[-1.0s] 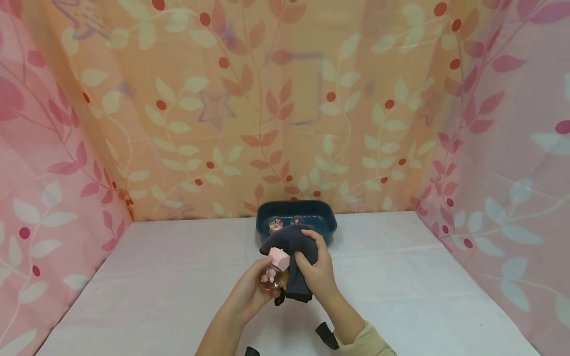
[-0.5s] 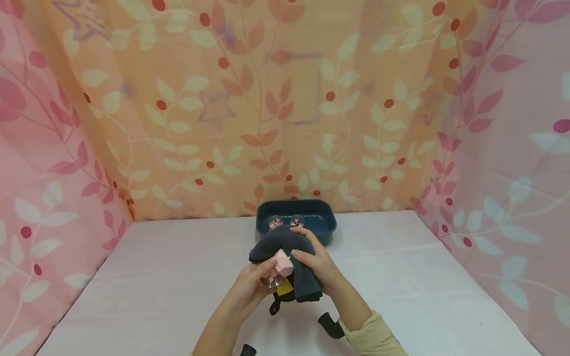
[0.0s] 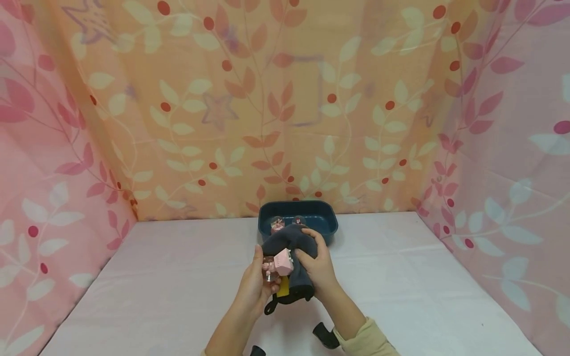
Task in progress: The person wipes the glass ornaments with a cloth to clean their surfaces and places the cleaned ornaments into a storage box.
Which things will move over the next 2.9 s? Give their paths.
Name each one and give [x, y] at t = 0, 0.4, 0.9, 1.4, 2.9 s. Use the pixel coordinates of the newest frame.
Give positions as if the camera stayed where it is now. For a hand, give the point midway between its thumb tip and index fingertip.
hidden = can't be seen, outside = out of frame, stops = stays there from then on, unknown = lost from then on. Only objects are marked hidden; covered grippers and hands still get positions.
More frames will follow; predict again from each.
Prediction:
pink glass ornament with cube cap: [277, 266] [280, 254] [285, 254] [284, 234] hidden
dark gray and yellow cloth: [295, 261] [301, 257] [308, 256] [341, 272] hidden
left hand: [270, 251] [278, 251] [280, 251] [279, 231] unknown
right hand: [298, 240] [308, 236] [316, 236] [347, 249] unknown

